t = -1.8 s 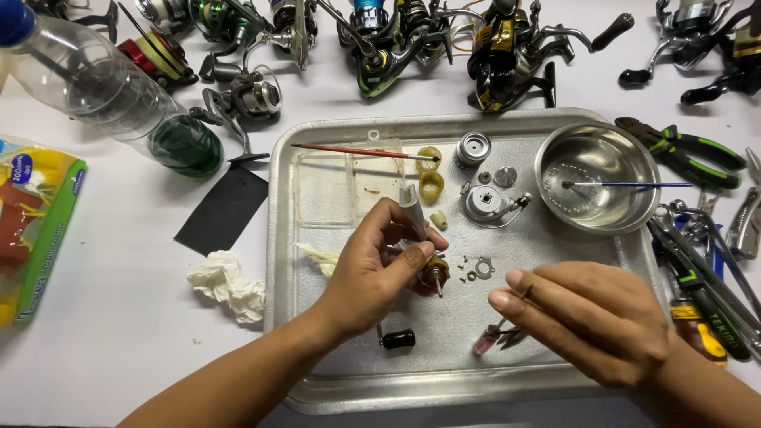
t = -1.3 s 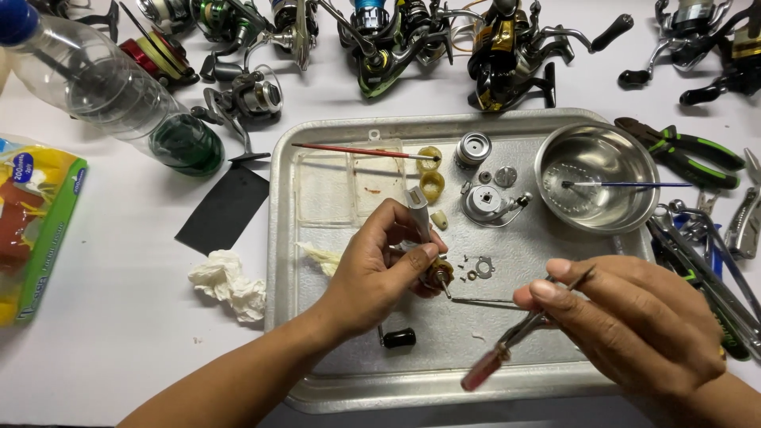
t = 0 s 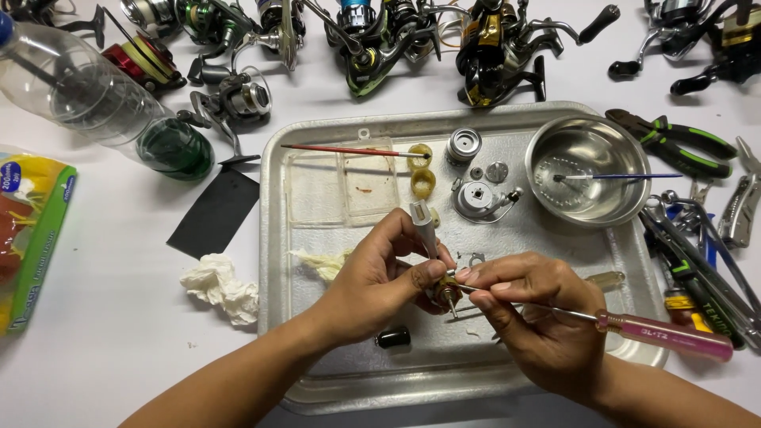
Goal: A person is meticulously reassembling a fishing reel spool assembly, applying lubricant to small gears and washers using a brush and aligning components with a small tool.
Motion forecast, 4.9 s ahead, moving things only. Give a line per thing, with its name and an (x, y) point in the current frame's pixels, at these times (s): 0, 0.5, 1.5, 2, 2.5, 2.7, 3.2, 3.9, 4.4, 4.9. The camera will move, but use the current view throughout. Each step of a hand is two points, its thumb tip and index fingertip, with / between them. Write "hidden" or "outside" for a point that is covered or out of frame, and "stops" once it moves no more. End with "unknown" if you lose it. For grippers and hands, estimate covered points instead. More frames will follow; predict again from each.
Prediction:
silver fishing reel body with crank handle: (436, 273) (437, 273) (435, 270) (416, 250) (413, 244) (413, 246) (413, 248) stops
pink-handled screwdriver: (594, 319) (591, 319) (617, 314) (613, 348) (566, 329) (554, 324) (547, 325) (559, 313) (543, 343) (544, 347)
left hand: (442, 266)/(437, 253) (443, 265)/(436, 252) (442, 263)/(429, 251) (421, 239)/(414, 226) (415, 233)/(407, 223) (414, 235)/(407, 223) (414, 235)/(408, 226) stops
right hand: (478, 298)/(501, 296) (471, 297)/(498, 299) (497, 291)/(521, 287) (561, 294)/(543, 282) (568, 272)/(564, 283) (577, 266)/(570, 278) (576, 312)/(588, 311) (595, 302)/(602, 299) (572, 338)/(587, 332) (570, 344)/(575, 326)

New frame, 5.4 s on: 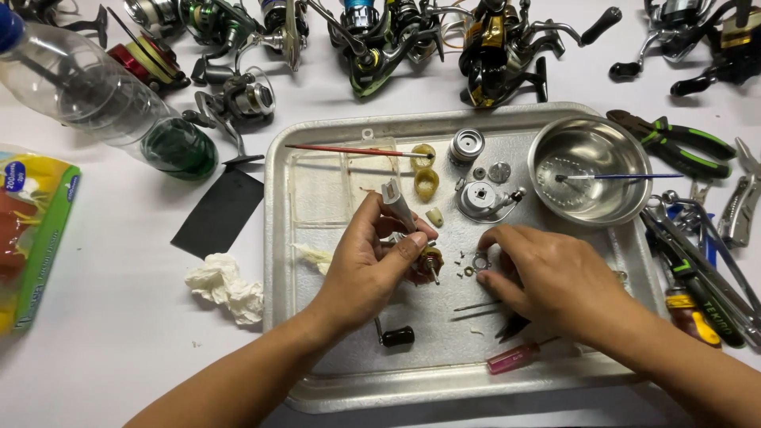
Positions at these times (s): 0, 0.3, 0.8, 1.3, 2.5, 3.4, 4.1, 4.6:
ring-shaped metal retainer plate: (480, 262) (481, 263) (484, 263) (487, 270) (471, 261) (455, 285) (438, 268) (436, 262)
right hand: (485, 279)/(492, 250) (485, 274)/(493, 256) (492, 276)/(493, 254) (497, 278)/(496, 263) (483, 268)/(481, 249) (471, 280)/(475, 272) (451, 252)/(453, 246) (443, 285)/(438, 248)

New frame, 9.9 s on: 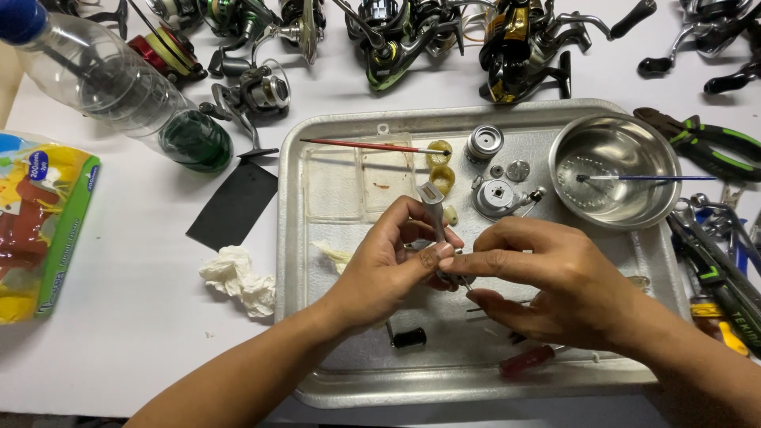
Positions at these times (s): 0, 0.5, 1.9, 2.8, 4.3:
silver fishing reel body with crank handle: (442, 256) (445, 257) (456, 256) (460, 262) (463, 263)
ring-shaped metal retainer plate: (458, 278) (459, 278) (473, 275) (476, 283) (479, 287)
left hand: (449, 246)/(443, 231) (452, 250)/(444, 235) (460, 274)/(450, 236) (465, 284)/(451, 244) (465, 284)/(461, 227)
right hand: (471, 289)/(447, 264) (457, 293)/(453, 260) (469, 291)/(469, 261) (473, 303)/(480, 273) (479, 301)/(499, 279)

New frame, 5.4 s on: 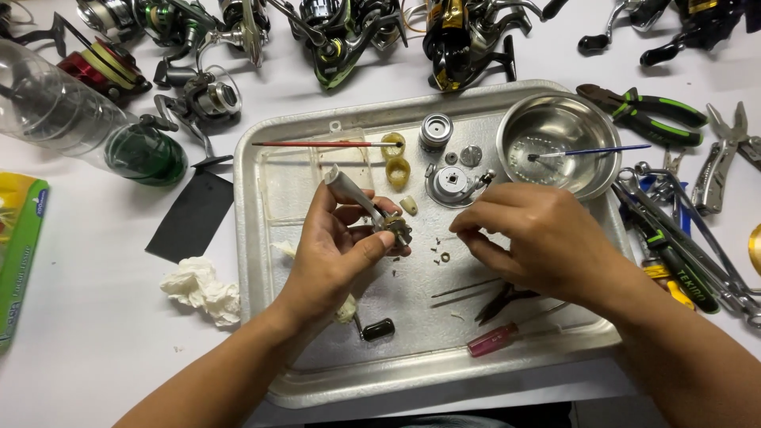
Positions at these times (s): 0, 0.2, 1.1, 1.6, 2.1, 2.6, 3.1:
silver fishing reel body with crank handle: (382, 221) (379, 220) (386, 226) (399, 236) (403, 240) (389, 227) (387, 229)
ring-shaped metal retainer plate: (401, 232) (400, 230) (406, 239) (418, 254) (425, 258) (410, 239) (408, 243)
left hand: (389, 235)/(370, 200) (388, 232)/(367, 197) (398, 243)/(375, 200) (408, 255)/(392, 209) (413, 259)/(394, 211) (401, 241)/(378, 201) (403, 245)/(384, 205)
right hand: (461, 233)/(460, 228) (461, 239)/(460, 237) (453, 237)/(459, 247) (442, 256)/(436, 251) (437, 255)/(434, 250) (442, 247)/(433, 245) (441, 259)/(446, 254)

